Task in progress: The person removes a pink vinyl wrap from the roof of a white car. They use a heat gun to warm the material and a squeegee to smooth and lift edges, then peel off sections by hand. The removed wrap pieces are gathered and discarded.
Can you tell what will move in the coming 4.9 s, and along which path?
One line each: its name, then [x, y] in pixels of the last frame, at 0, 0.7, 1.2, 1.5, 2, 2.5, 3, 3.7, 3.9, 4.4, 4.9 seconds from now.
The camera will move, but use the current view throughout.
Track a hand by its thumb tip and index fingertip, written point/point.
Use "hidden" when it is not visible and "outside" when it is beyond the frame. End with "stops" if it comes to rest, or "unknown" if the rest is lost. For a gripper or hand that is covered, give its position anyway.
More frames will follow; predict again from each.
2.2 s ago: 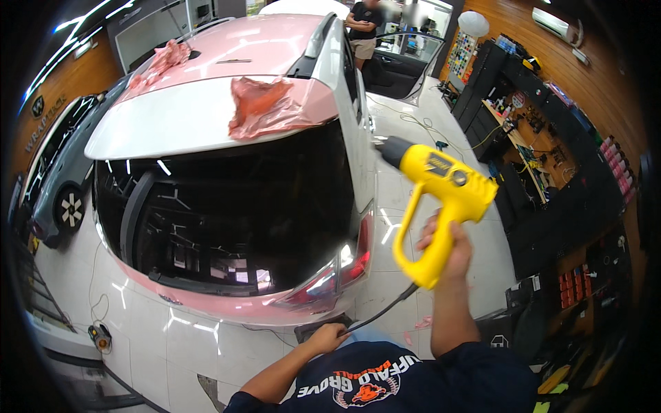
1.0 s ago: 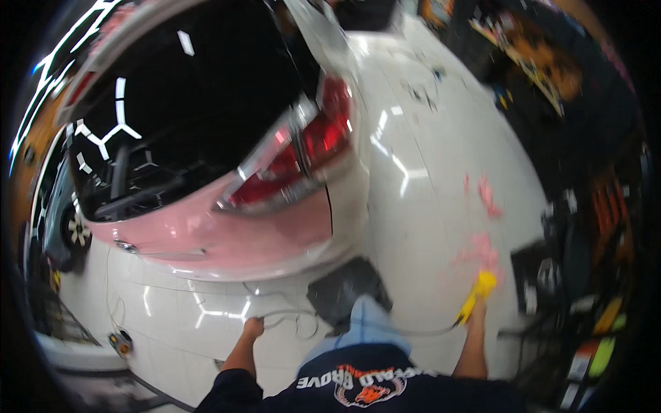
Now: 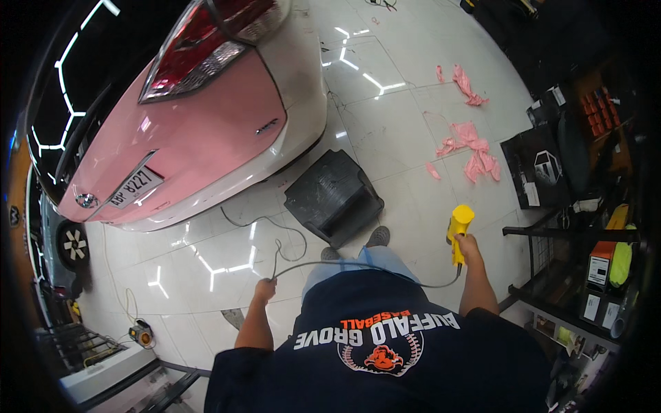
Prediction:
yellow heat gun: [460, 227] [458, 273] [489, 212] [493, 125] outside hidden hidden hidden hidden hidden hidden
left hand: [276, 278]/[276, 285] [315, 218]/[309, 228] [317, 217]/[313, 226] [327, 174]/[326, 182] [342, 187]/[336, 200] [361, 149]/[361, 165] [349, 127]/[361, 137] [244, 96]/[253, 105] [229, 97]/[241, 104] [203, 110]/[219, 122] [236, 84]/[253, 99]
right hand: [455, 235]/[455, 238] [449, 277]/[447, 279] [481, 220]/[482, 226] [490, 139]/[492, 146] outside unknown

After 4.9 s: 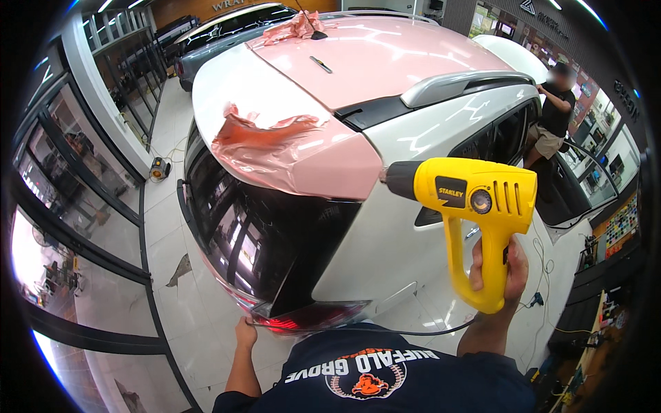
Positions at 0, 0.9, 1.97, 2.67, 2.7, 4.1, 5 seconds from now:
yellow heat gun: [475, 199] [457, 103] [272, 53] [288, 55] stops
crumpled pink vinyl wrap piece: [274, 150] [274, 150] [274, 150] [274, 150] [274, 150] [349, 172] [384, 179]
left hand: [249, 314]/[250, 321] [230, 294]/[231, 297] [207, 275]/[207, 275] [235, 171]/[213, 147] [239, 166]/[216, 140] [314, 191]/[314, 183] [331, 206]/[330, 198]
right hand: [523, 241]/[491, 225] [506, 152]/[460, 133] [243, 73]/[248, 70] [283, 137]/[284, 115] [296, 143]/[298, 120] [337, 154]/[340, 152] [385, 149]/[395, 118]

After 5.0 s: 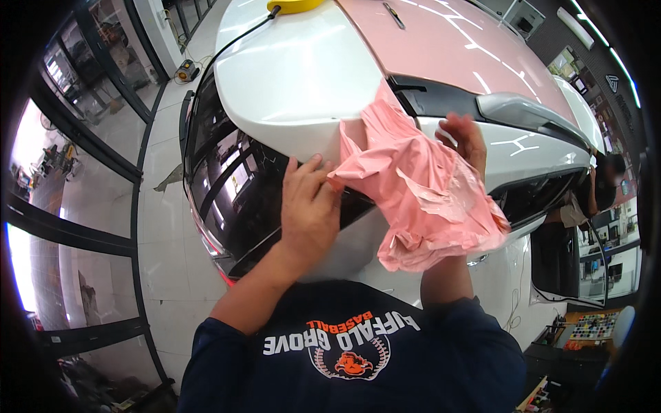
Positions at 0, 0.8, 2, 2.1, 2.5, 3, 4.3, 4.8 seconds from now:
crumpled pink vinyl wrap piece: [418, 191] [342, 168] [415, 157] [406, 162] [395, 165] [389, 155] [395, 169] [396, 175]
left hand: [337, 188]/[340, 179] [313, 188]/[304, 176] [359, 188]/[368, 177] [360, 190]/[365, 181] [366, 193]/[362, 189] [381, 222]/[396, 209] [370, 124]/[365, 114] [371, 124]/[364, 113]
right hand: [434, 150]/[464, 119] [319, 180]/[307, 175] [349, 159]/[365, 149] [355, 159]/[371, 157] [373, 171]/[377, 166] [362, 184]/[382, 176] [392, 135]/[413, 153] [393, 137]/[413, 154]

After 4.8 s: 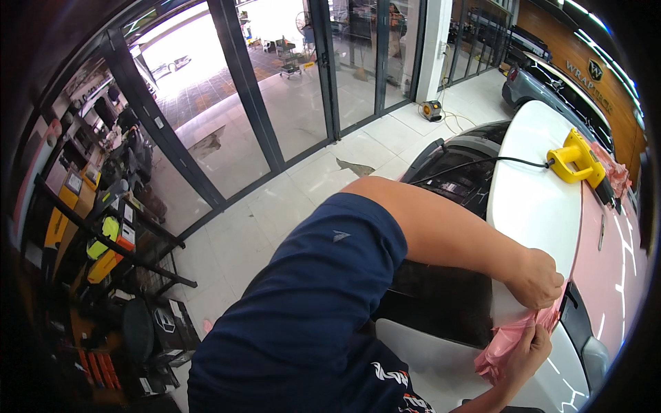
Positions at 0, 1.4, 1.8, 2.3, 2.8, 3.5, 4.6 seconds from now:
crumpled pink vinyl wrap piece: [511, 343] [510, 346] [505, 346] [515, 349] [514, 357] [521, 351] [523, 345]
left hand: [534, 299]/[537, 288] [524, 320]/[524, 310] [529, 319]/[528, 311] [525, 321]/[523, 314] [527, 319]/[525, 313] [544, 306]/[543, 297] [549, 309]/[552, 301]
right hand: [534, 319]/[531, 340] [531, 328]/[533, 322] [531, 326]/[531, 317] [557, 343]/[574, 338] [554, 335]/[546, 331] [567, 305]/[562, 313] [597, 326]/[591, 319]

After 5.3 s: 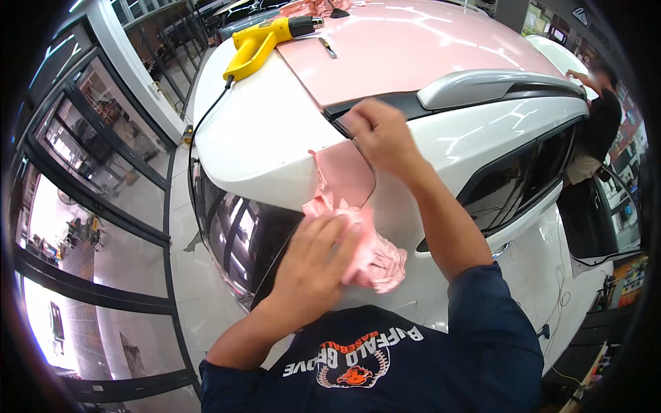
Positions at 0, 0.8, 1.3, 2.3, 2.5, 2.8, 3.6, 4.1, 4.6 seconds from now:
crumpled pink vinyl wrap piece: [362, 243] [267, 256] [263, 250] [295, 206] [264, 232] [251, 231] [253, 231] [246, 233] [253, 248]
left hand: [354, 270]/[364, 235] [218, 231]/[205, 199] [249, 198]/[234, 164] [301, 175]/[283, 145] [294, 179]/[279, 153] [285, 179]/[272, 157] [287, 181]/[274, 158] [282, 179]/[271, 154] [299, 196]/[282, 164]
right hand: [339, 129]/[350, 131] [298, 161]/[305, 163] [302, 161]/[307, 160] [350, 138]/[361, 146] [343, 158]/[357, 171] [327, 155]/[356, 169] [354, 156]/[344, 141] [355, 172]/[343, 162] [368, 198]/[357, 187]

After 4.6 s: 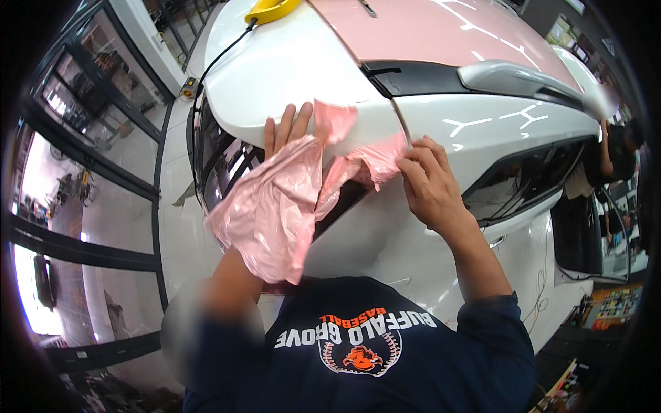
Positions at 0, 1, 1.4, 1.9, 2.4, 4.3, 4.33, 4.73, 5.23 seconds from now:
crumpled pink vinyl wrap piece: [274, 206] [357, 273] [339, 276] [294, 240] [318, 261] [308, 219] [305, 218] [318, 224] [355, 256]
left hand: [334, 156]/[323, 118] [380, 227]/[384, 202] [355, 224]/[354, 199] [336, 221]/[337, 192] [338, 227]/[340, 199] [271, 110]/[268, 85] [273, 109]/[271, 85] [261, 110]/[262, 86] [263, 111]/[262, 87]
right hand: [408, 173]/[402, 159] [398, 193]/[404, 187] [381, 220]/[387, 220] [371, 217]/[373, 193] [374, 201]/[374, 197] [354, 199]/[363, 194] [353, 201]/[363, 195] [376, 192]/[373, 186] [403, 221]/[397, 195]

